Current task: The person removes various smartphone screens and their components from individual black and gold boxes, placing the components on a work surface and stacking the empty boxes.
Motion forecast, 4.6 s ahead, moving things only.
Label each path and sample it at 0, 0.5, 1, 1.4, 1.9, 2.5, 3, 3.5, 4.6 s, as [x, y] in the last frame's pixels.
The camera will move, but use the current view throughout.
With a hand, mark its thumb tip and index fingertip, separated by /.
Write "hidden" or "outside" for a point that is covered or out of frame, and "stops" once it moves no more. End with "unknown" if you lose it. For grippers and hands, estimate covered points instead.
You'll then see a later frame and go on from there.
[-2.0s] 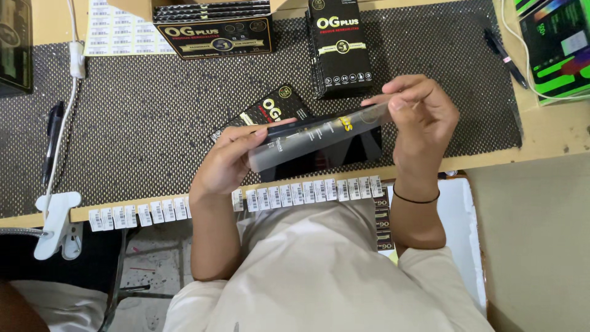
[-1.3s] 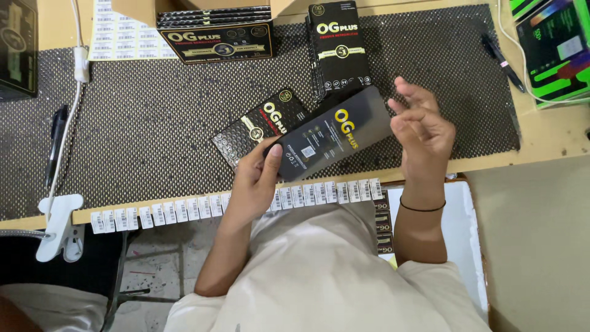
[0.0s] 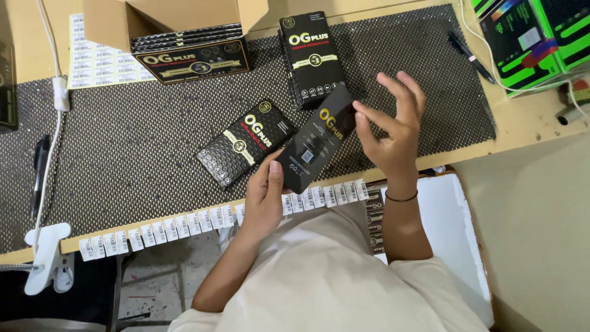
smartphone screen with flex cable: [318, 138] [356, 172] [314, 159] [320, 156] [301, 149] [302, 148] [342, 138] [363, 110] hidden
black and gold OG Plus sleeve: [245, 143] [245, 143] [245, 143] [245, 143] [245, 143] [245, 143] [252, 135] [280, 156] hidden
white barcode sticker: [361, 189] [361, 189] [361, 189] [363, 185] [331, 163] [306, 140] [352, 127] [385, 107] hidden
left hand: [273, 165]/[289, 150] [305, 184]/[320, 159] [298, 187]/[312, 171] [287, 177]/[309, 153] [309, 195]/[300, 155] [315, 190]/[307, 154] [278, 158]/[252, 113] [301, 175]/[283, 129] unknown
right hand: [360, 110]/[352, 104] [370, 165]/[389, 150] [369, 189]/[360, 155] [360, 185]/[364, 186] [324, 191]/[344, 176] [315, 138]/[327, 109] [357, 129]/[368, 103] [385, 116]/[427, 98] [357, 127]/[358, 109]

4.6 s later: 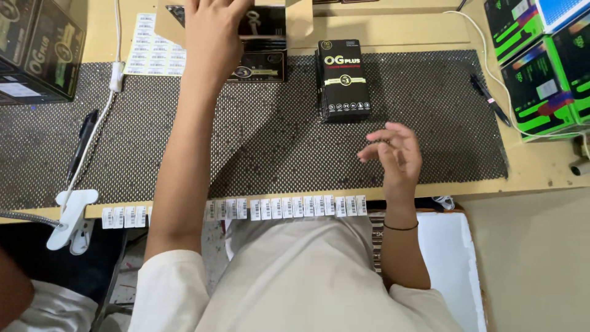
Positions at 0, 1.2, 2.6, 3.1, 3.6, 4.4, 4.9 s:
black and gold OG Plus sleeve: [344, 77] [344, 77] [344, 77] [344, 77] [344, 77] [345, 87] [343, 95]
right hand: [382, 144]/[385, 128] [365, 18]/[362, 12] unknown

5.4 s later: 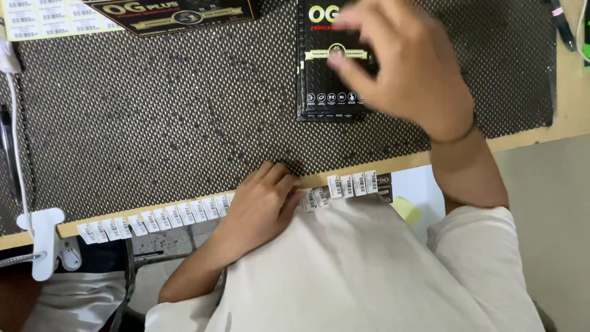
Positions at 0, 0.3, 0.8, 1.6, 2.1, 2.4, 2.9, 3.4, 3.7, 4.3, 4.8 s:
white barcode sticker: hidden [298, 197] [294, 190] [294, 180] [302, 199] stops
white barcode sticker: [320, 196] [322, 200] [325, 205] [333, 205] [328, 184] [324, 193] stops
white barcode sticker: [309, 199] [309, 199] [309, 199] [309, 199] [309, 199] [309, 199] [309, 199] [309, 199] [309, 199] [307, 202] [326, 179]
left hand: [303, 193]/[298, 186] [297, 194]/[294, 190] [287, 185]/[286, 182] [293, 190]/[288, 185] [302, 200]/[301, 184] [305, 187]/[302, 185] [306, 184]/[300, 184] [306, 183]/[293, 176] [297, 190]/[287, 195] [291, 211]/[296, 210] [300, 193]/[298, 187]
right hand: [320, 96]/[329, 76] [332, 218]/[329, 197] [333, 219]/[325, 198] [336, 199]/[337, 198] [332, 182]/[336, 182] [317, 188]/[324, 185] [318, 187]/[321, 180] [314, 188]/[322, 153] [310, 208]/[328, 194] [309, 217]/[306, 212] [326, 185]/[325, 182]

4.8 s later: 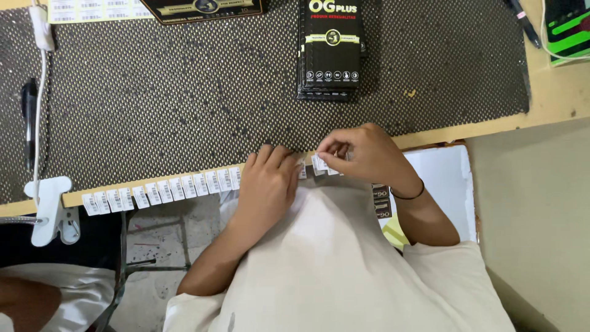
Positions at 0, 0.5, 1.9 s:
black and gold OG Plus sleeve: [332, 33] [332, 33] [363, 25]
white barcode sticker: [322, 161] [328, 157] [379, 154]
left hand: [297, 168]/[296, 164] [300, 166]/[295, 160] [281, 103]/[263, 76]
right hand: [322, 156]/[321, 154] [330, 150]/[326, 148] [371, 27]/[382, 2]

